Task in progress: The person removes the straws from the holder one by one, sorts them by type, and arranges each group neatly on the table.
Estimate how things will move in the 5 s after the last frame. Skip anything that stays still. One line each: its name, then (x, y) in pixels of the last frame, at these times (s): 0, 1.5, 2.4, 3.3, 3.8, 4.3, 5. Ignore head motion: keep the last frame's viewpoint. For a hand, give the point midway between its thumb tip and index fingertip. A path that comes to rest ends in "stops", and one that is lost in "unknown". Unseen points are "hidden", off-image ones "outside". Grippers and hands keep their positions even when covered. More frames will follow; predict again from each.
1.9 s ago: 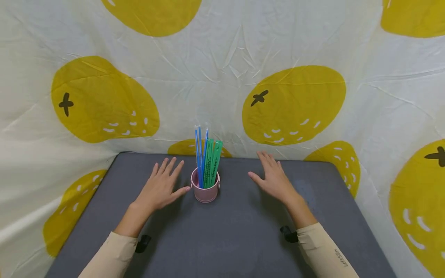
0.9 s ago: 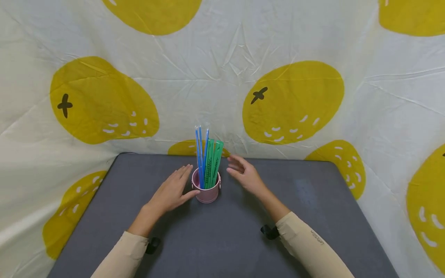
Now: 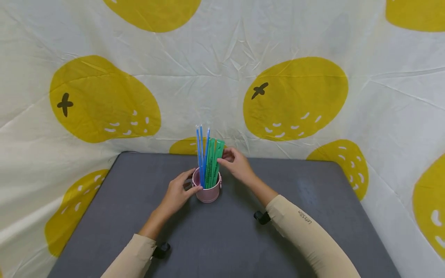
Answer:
green wrapped straw: (217, 164) (229, 147) (250, 160) (237, 188) (234, 197) (231, 198) (230, 201)
right hand: (223, 157) (240, 135) (257, 146) (243, 171) (238, 180) (237, 181) (235, 185)

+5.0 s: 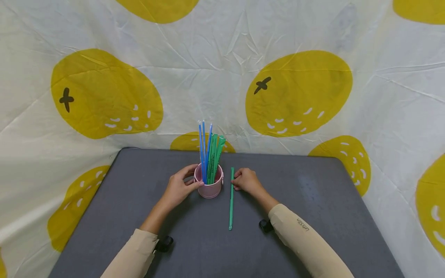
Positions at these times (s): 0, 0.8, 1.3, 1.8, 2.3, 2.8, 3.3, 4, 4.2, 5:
green wrapped straw: hidden hidden hidden (217, 160) (218, 159) (221, 156) (224, 149) (235, 137) (241, 136) (250, 165)
right hand: (237, 182) (237, 170) (229, 154) (225, 151) (226, 150) (229, 143) (232, 136) (244, 118) (250, 116) (258, 143)

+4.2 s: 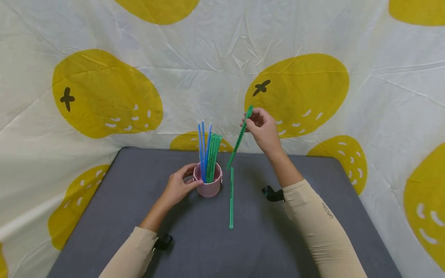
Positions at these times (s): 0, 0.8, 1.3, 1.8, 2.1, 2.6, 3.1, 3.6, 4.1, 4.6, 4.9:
green wrapped straw: (240, 137) (248, 165) (245, 185) (241, 194) stops
right hand: (249, 117) (257, 144) (251, 163) (246, 173) (244, 175) (243, 178) (242, 177) (243, 176) (235, 163) (226, 148) (224, 145)

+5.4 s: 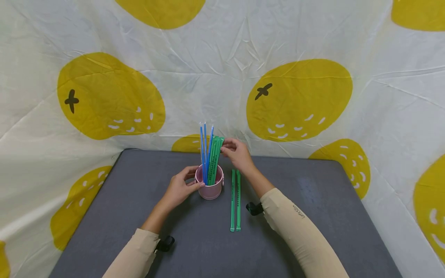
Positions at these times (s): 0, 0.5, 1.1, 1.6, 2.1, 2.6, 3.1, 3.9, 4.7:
green wrapped straw: (217, 161) (220, 155) (225, 147) (231, 139) (244, 131) (252, 140) (251, 161) (249, 190) (246, 199)
right hand: (226, 146) (229, 140) (235, 128) (243, 117) (257, 110) (262, 118) (258, 135) (255, 164) (251, 176)

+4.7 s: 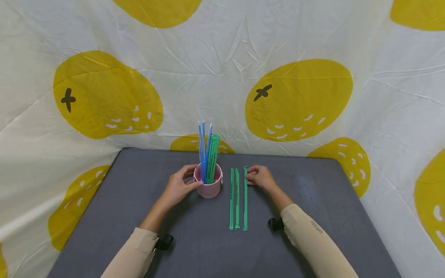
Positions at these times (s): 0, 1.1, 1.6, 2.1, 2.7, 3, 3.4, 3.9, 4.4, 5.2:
green wrapped straw: hidden hidden hidden hidden (215, 160) (214, 160) (215, 160) (220, 153) (235, 138) (257, 146)
right hand: (251, 175) (251, 174) (244, 163) (231, 153) (221, 150) (220, 151) (221, 151) (227, 140) (243, 122) (265, 130)

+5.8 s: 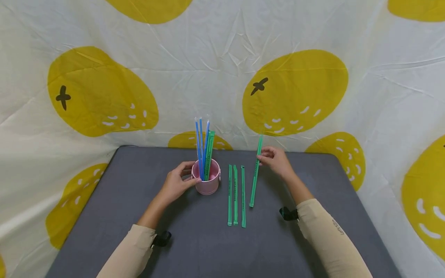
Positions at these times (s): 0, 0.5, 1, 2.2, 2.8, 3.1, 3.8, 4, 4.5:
green wrapped straw: (257, 171) (255, 188) (253, 194) (251, 205) stops
right hand: (263, 154) (259, 170) (255, 176) (253, 169) (230, 155) (222, 150) (213, 146) stops

